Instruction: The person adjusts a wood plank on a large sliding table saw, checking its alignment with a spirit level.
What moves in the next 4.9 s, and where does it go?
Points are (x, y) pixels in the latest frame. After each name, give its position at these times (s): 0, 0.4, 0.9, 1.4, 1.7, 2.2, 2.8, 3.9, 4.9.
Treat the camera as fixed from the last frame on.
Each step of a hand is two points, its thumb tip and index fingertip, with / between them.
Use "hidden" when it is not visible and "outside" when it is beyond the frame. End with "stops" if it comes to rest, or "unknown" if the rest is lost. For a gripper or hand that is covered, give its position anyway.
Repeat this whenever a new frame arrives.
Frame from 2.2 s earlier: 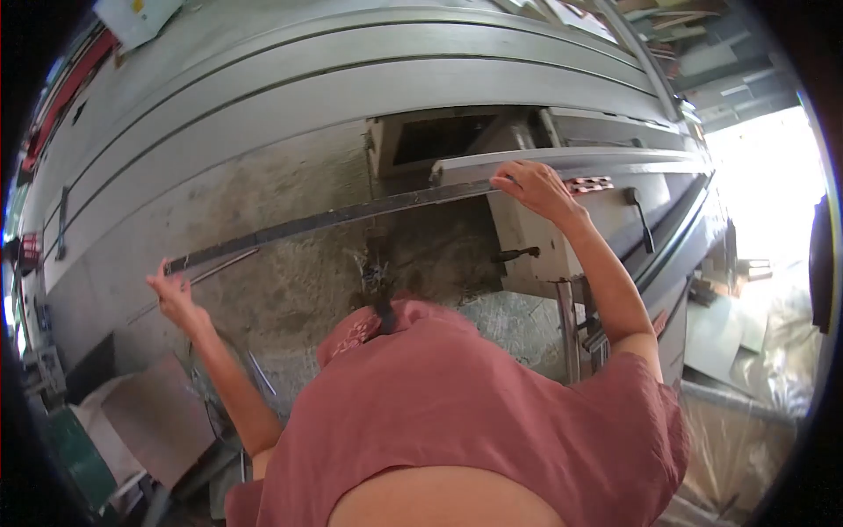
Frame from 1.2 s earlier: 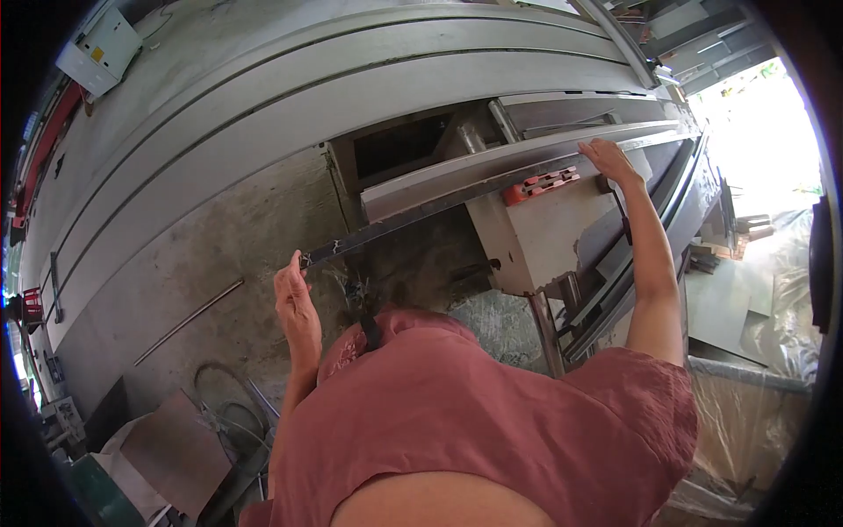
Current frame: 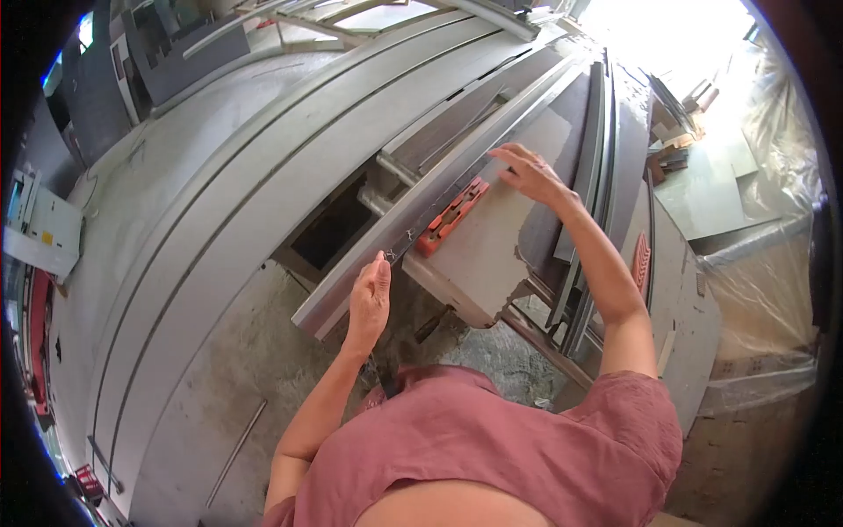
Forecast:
long dark plank with scuffed end: (504, 152) (517, 125) (531, 116) (564, 103) (597, 166) stops
left hand: (384, 264)/(384, 254) (434, 219)/(419, 216) (477, 169)/(464, 194) (523, 167)/(498, 155) (451, 234)/(455, 224) (306, 349)/(304, 328) (237, 508)/(235, 499) (226, 463)/(232, 459) (269, 369)/(278, 361)
right hand: (501, 170)/(493, 150) (506, 161)/(485, 145) (505, 159)/(486, 146) (533, 161)/(524, 156) (612, 227)/(602, 218) (571, 339)/(554, 332) (295, 415)/(307, 407) (450, 439)/(452, 440) (543, 325)/(565, 323)

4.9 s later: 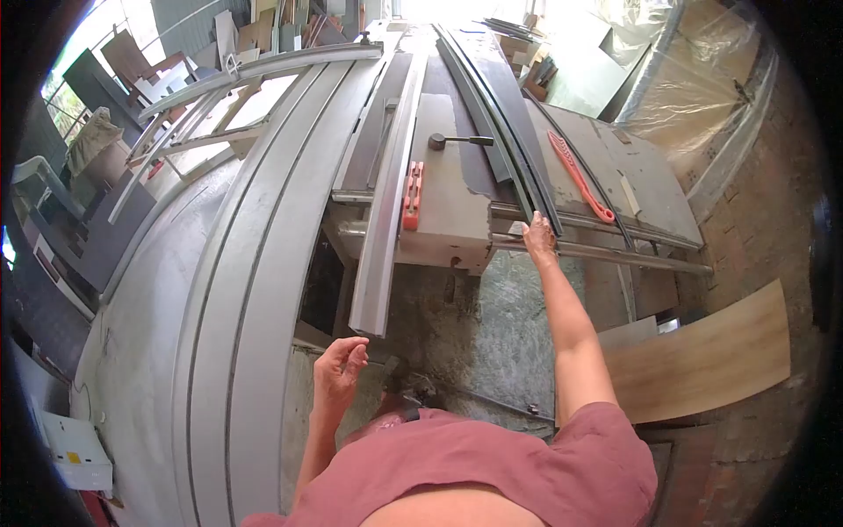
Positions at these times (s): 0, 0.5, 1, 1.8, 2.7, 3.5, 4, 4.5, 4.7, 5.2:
long gray plank: (503, 132) (496, 120) (495, 123) (408, 366) (372, 494) (373, 476) (369, 431) (373, 414) (370, 411) (361, 436)
left hand: (362, 347)/(364, 342) (309, 310)/(313, 309) (388, 280)/(409, 280) (387, 499)/(380, 490) outside outside outside outside outside outside
right hand: (523, 225)/(536, 213) (531, 210)/(538, 211) (557, 200)/(553, 213) (457, 280)/(454, 247) (384, 488)/(364, 499) (386, 502)/(365, 495) (366, 460)/(356, 439) (365, 407)/(366, 390) (365, 380)/(368, 364) (362, 330)/(366, 322)

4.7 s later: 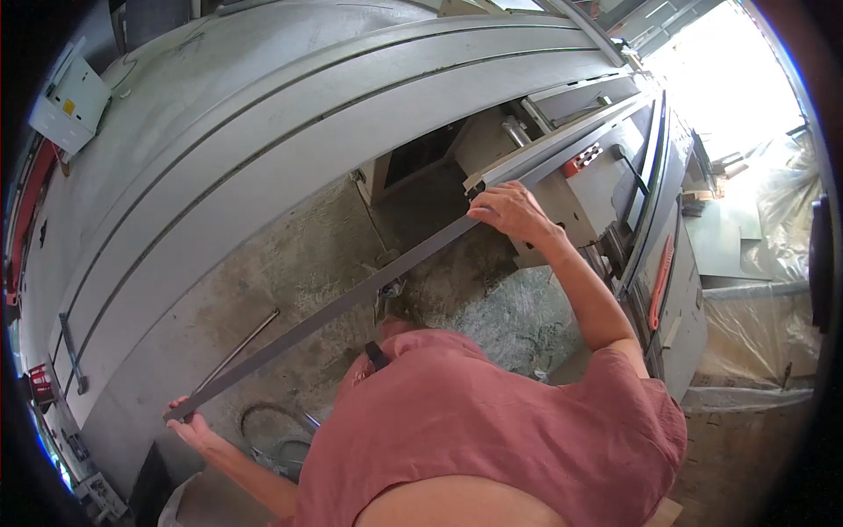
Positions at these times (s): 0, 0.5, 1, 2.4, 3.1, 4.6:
long gray plank: (432, 245) (411, 255) (435, 241) (495, 198) (526, 184) (546, 175)
left hand: (165, 421)/(167, 411) (176, 414)/(179, 403) (178, 413)/(177, 402) (202, 376)/(207, 367) (286, 346)/(278, 333) (339, 334)/(331, 317)
right hand: (472, 216)/(478, 210) (501, 185)/(503, 185) (506, 185)/(508, 185) (545, 157)/(546, 162) (580, 130)/(582, 139) (559, 172)/(556, 157)

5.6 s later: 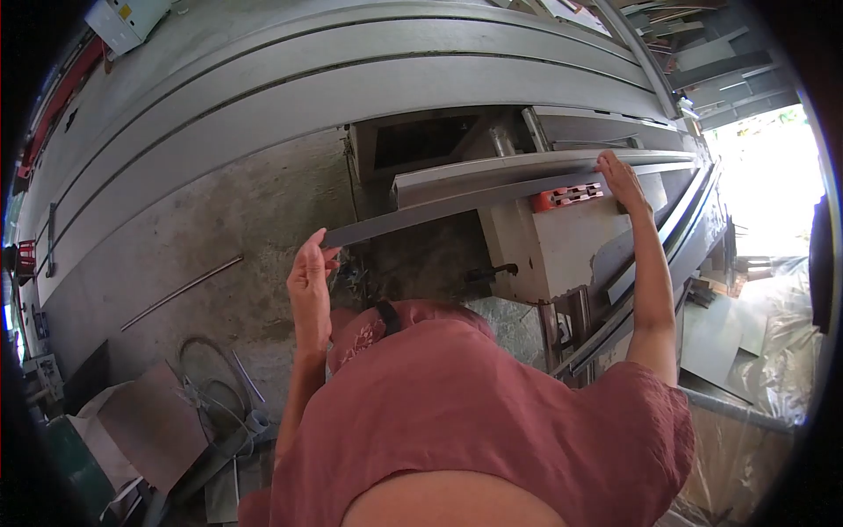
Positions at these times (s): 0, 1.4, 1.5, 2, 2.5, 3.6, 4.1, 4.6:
long gray plank: (533, 187) (602, 175) (606, 174) (622, 171) (637, 169) (685, 183) (668, 239) (668, 239)
left hand: (311, 245)/(324, 232) (495, 186)/(495, 188) (508, 183)/(506, 185) (559, 154)/(538, 180) (595, 144)/(564, 175) (643, 156)/(615, 174) (510, 105)/(511, 137) (395, 155)/(427, 175)
right hand: (602, 158)/(602, 158) (617, 183)/(609, 163) (619, 184)/(610, 164) (622, 184)/(616, 160) (625, 185)/(620, 161) (651, 206)/(651, 189) (629, 305)/(629, 290) (595, 337)/(617, 339)

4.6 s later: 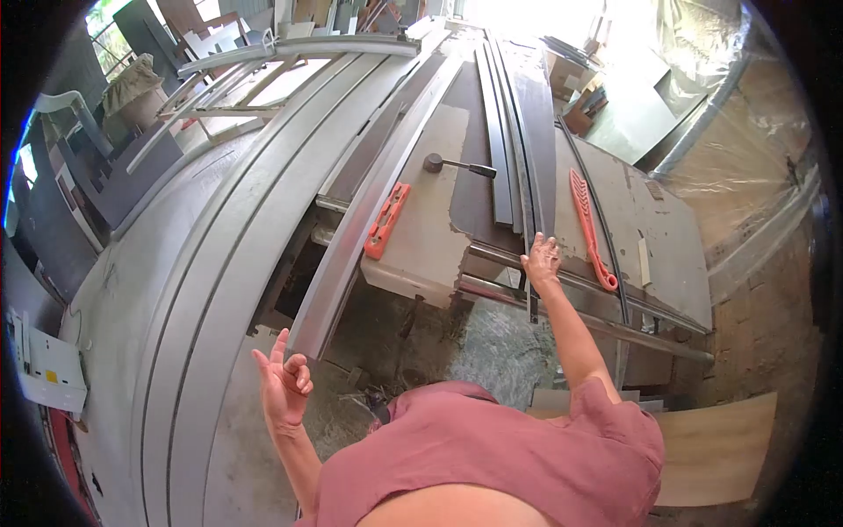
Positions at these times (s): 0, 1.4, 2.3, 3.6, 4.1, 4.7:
extra-long dark plank: (524, 158) (347, 244) (274, 330) (320, 397) (290, 447) (287, 443)
left hand: (249, 351)/(284, 332) (331, 318)/(318, 326) outside/(227, 526) outside unknown
right hand: (526, 256)/(540, 236) (338, 391)/(321, 375) (260, 371)/(238, 355) (318, 402)/(313, 374) (287, 469)/(277, 447) (281, 450)/(276, 426)

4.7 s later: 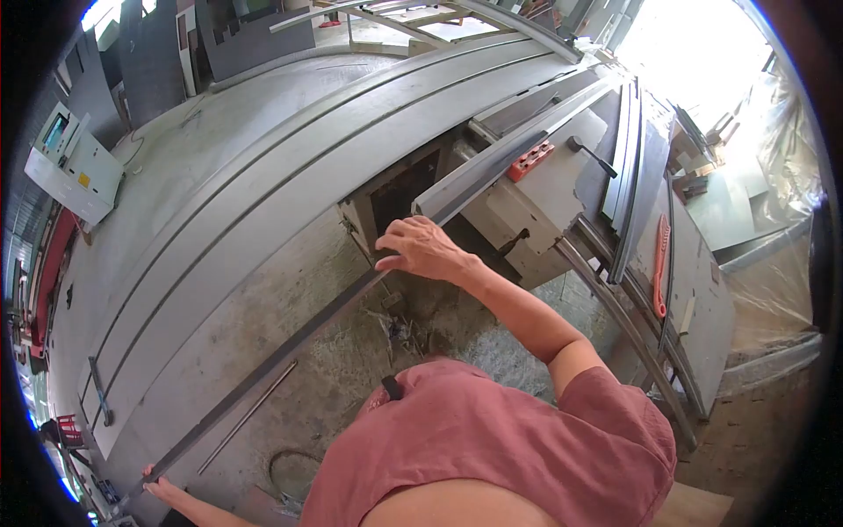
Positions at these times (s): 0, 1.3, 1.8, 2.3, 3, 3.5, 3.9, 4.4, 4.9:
extra-long dark plank: (345, 296) (373, 265) (380, 262) (392, 234) (428, 226) (433, 218) (414, 233) (389, 253) (422, 240)
left hand: (138, 474)/(140, 470) (125, 433)/(132, 421) (137, 430)/(144, 415) (145, 394)/(153, 377) (190, 419)/(191, 392) (207, 395)/(211, 372) (224, 390)/(228, 364) (226, 388)/(229, 359) (189, 433)/(192, 410)
right hand: (380, 271)/(385, 250) (389, 235)/(398, 229) (420, 201)/(429, 201) (469, 151)/(479, 162) (507, 132)/(513, 144) (525, 125)/(529, 131) (518, 121)/(523, 124) (449, 213)/(446, 199) (453, 212)/(451, 198)

